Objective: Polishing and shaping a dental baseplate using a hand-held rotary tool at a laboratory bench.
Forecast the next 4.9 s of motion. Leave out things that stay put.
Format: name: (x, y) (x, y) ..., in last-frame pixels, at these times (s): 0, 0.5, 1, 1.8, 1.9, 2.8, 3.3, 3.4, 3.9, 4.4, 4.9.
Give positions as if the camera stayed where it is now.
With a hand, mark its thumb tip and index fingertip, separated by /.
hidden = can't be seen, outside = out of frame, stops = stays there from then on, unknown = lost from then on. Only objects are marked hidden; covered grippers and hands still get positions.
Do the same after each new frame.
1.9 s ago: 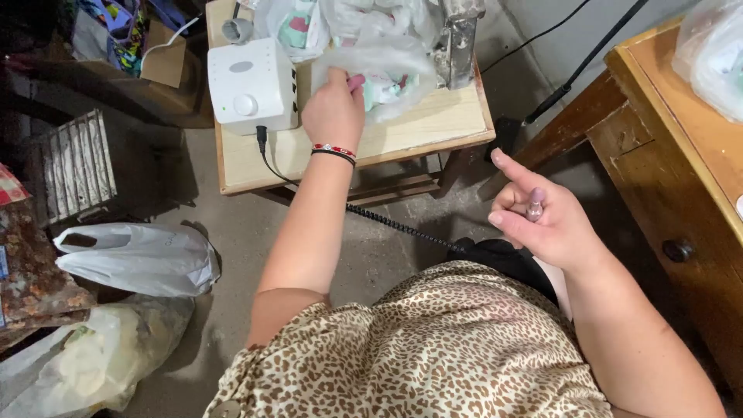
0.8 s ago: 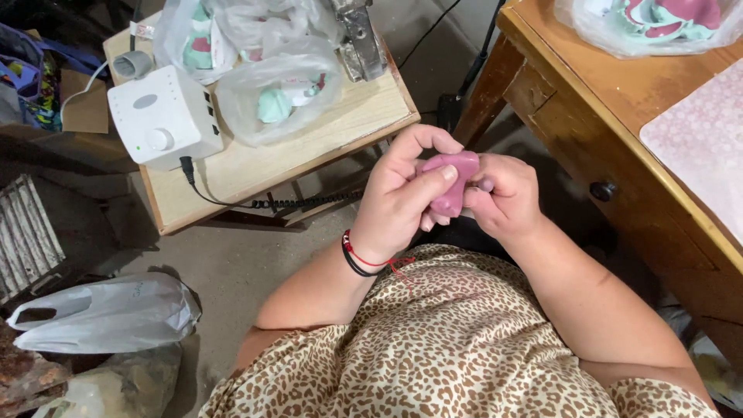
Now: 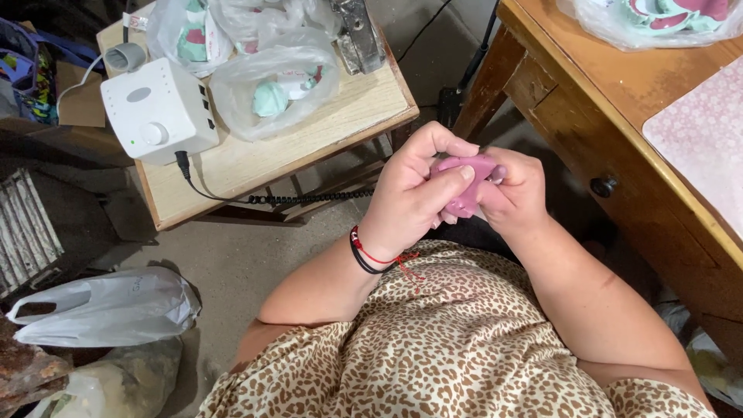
pink dental baseplate: (464, 182) (464, 181) (463, 181) (462, 178) (453, 175) (458, 162) (460, 160) (460, 160) (459, 160) (458, 163) (449, 171)
corded rotary handpiece: (495, 176) (493, 179) (495, 183) (488, 187) (494, 170) (485, 194) (484, 198) (485, 197) (489, 186) (485, 176) (506, 167)
left hand: (469, 171)/(476, 153) (466, 170)/(472, 153) (468, 177)/(476, 157) (469, 180)/(479, 147) (462, 173)/(469, 142) (461, 154)/(453, 133) (463, 150)/(454, 130) (464, 150)/(456, 130) (461, 151)/(455, 132) (459, 158)/(460, 134) (454, 164)/(459, 149)
right hand: (464, 191)/(475, 185) (455, 188)/(465, 189) (472, 198)/(476, 192) (457, 178)/(456, 198) (475, 161)/(479, 190) (444, 208)/(469, 196) (442, 203)/(469, 191) (446, 205)/(477, 194) (448, 205)/(481, 193) (447, 195)/(487, 185) (457, 183)/(496, 175)

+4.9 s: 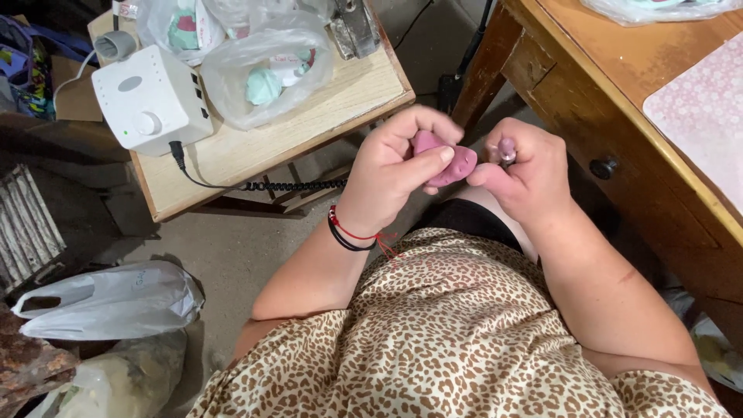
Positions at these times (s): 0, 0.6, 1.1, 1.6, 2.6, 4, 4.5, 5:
pink dental baseplate: (446, 160) (462, 159) (461, 159) (460, 164) (462, 166) (465, 169) (464, 179) (461, 184)
corded rotary handpiece: (506, 156) (487, 169) (482, 171) (482, 174) (481, 176) (490, 174) (496, 166) (494, 167)
left hand: (451, 153)/(456, 138) (458, 150)/(465, 128) (464, 142)/(476, 126) (461, 147)/(472, 129) (457, 152)/(473, 131) (466, 150)/(472, 141) (455, 162)/(467, 156) (453, 161)/(443, 158)
right hand: (455, 173)/(496, 164) (446, 180)/(482, 179) (439, 179)/(469, 179) (440, 175)/(460, 173) (443, 187)/(464, 177) (449, 192)/(473, 176) (449, 180)/(491, 173) (453, 164)/(489, 175)

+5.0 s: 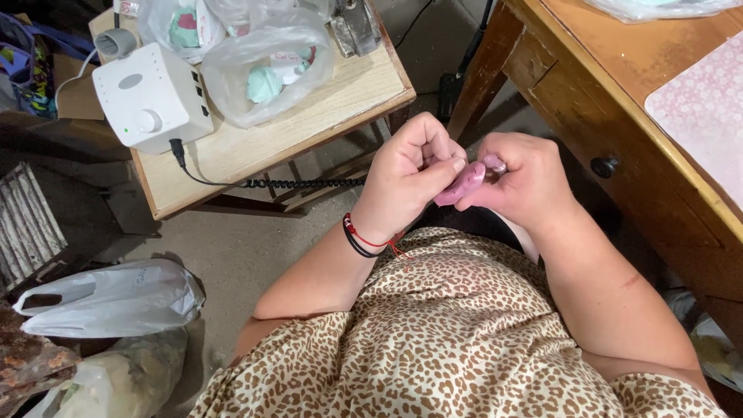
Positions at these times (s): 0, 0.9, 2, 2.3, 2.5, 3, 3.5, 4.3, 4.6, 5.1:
pink dental baseplate: (462, 183) (459, 167) (455, 149) (453, 148) (453, 148) (451, 145) (446, 141) (450, 146) (453, 146) (459, 156)
left hand: (454, 160)/(444, 157) (452, 149)/(487, 140) (447, 145)/(461, 119) (450, 140)/(460, 118) (448, 139)/(461, 117) (447, 139)/(456, 117) (443, 139)/(450, 115) (446, 138)/(462, 115) (446, 138)/(465, 117) (453, 152)/(475, 123)
right hand: (455, 164)/(491, 174) (458, 181)/(498, 173) (453, 173)/(486, 170) (453, 174)/(487, 165) (453, 173)/(488, 166) (450, 166)/(491, 167) (449, 164)/(492, 172) (448, 172)/(490, 177) (449, 171)/(489, 175) (448, 186)/(485, 181)

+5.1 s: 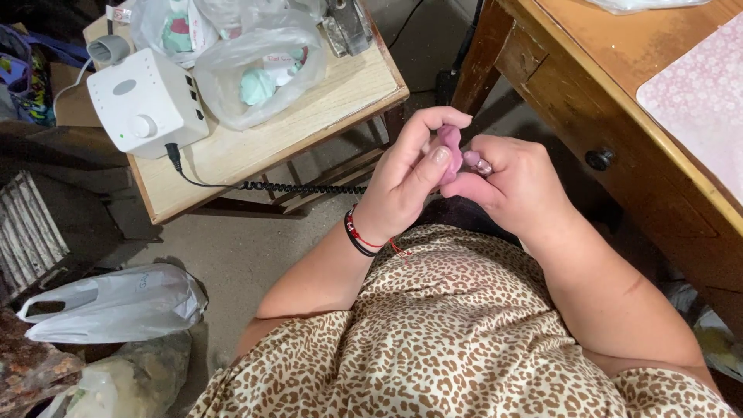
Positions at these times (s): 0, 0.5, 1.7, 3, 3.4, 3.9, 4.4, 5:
pink dental baseplate: (449, 152) (452, 154) (449, 154) (463, 172) (458, 166) (458, 163) (455, 164) (464, 175)
left hand: (443, 147)/(464, 118) (443, 150)/(465, 116) (443, 153)/(467, 124) (481, 220)/(473, 130) (472, 213)/(459, 124) (471, 203)/(456, 119) (465, 201)/(454, 118) (473, 216)/(468, 130)
right hand: (440, 182)/(478, 176) (436, 189)/(463, 196) (438, 180)/(482, 176) (463, 154)/(463, 180) (455, 184)/(473, 183) (457, 172)/(487, 182) (456, 180)/(485, 182) (444, 198)/(480, 187)

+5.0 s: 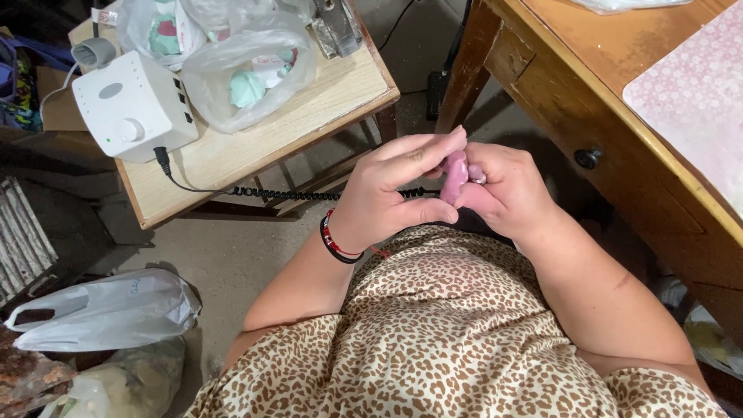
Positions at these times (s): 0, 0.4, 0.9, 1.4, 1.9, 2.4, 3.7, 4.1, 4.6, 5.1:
pink dental baseplate: (454, 176) (453, 176) (451, 183) (450, 181) (434, 185) (444, 189) (445, 186) (443, 183) (435, 183) (439, 192)
corded rotary handpiece: (477, 175) (473, 186) (479, 177) (476, 175) (479, 166) (464, 190) (470, 190) (472, 190) (468, 178) (463, 181)
left hand: (464, 218)/(458, 132) (460, 220)/(458, 129) (456, 221)/(458, 137) (455, 215)/(457, 134) (445, 203)/(450, 161) (447, 177)/(465, 149) (449, 175)/(462, 151) (447, 172)/(461, 146) (430, 170)/(450, 135) (433, 177)/(454, 145)
right hand: (435, 200)/(471, 188) (437, 203)/(453, 184) (445, 198)/(479, 185) (442, 194)/(477, 184) (442, 186)/(477, 183) (448, 226)/(449, 194) (448, 222)/(450, 196) (444, 217)/(461, 196) (437, 205)/(464, 179) (434, 226)/(449, 189)

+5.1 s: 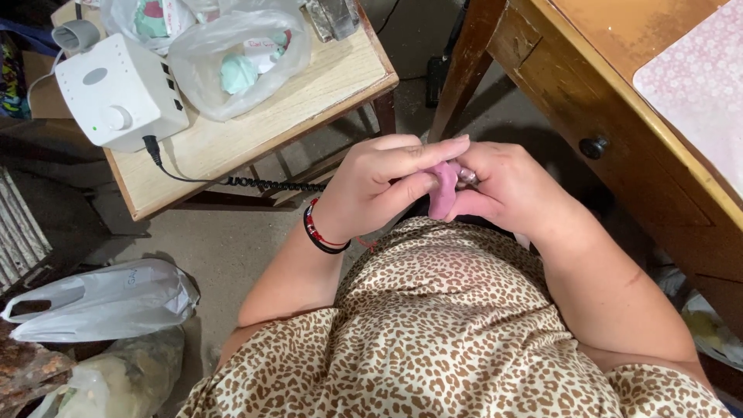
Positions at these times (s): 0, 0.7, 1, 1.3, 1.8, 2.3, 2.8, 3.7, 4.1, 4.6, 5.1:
pink dental baseplate: (442, 188) (435, 154) (450, 163) (451, 163) (452, 164) (449, 166) (449, 185) (437, 171) (443, 176) (442, 175) (437, 174)
corded rotary handpiece: (467, 175) (481, 184) (484, 185) (486, 180) (485, 172) (486, 176) (476, 170) (485, 159) (480, 183) (485, 167) (481, 164)
left hand: (436, 171)/(460, 138) (442, 161)/(443, 126) (453, 167)/(452, 134) (454, 169)/(455, 133) (459, 168)/(459, 131) (456, 170)/(465, 125) (440, 179)/(458, 137) (442, 181)/(446, 141) (443, 176)/(442, 152) (444, 172)/(443, 149) (439, 168)/(430, 153)
right hand: (436, 223)/(452, 183) (442, 208)/(476, 188) (432, 197)/(477, 187) (435, 195)/(478, 182) (432, 191)/(484, 186) (434, 191)/(480, 175) (425, 180)/(473, 171) (429, 189)/(482, 170) (436, 198)/(482, 184) (442, 191)/(478, 175) (446, 193)/(480, 176)

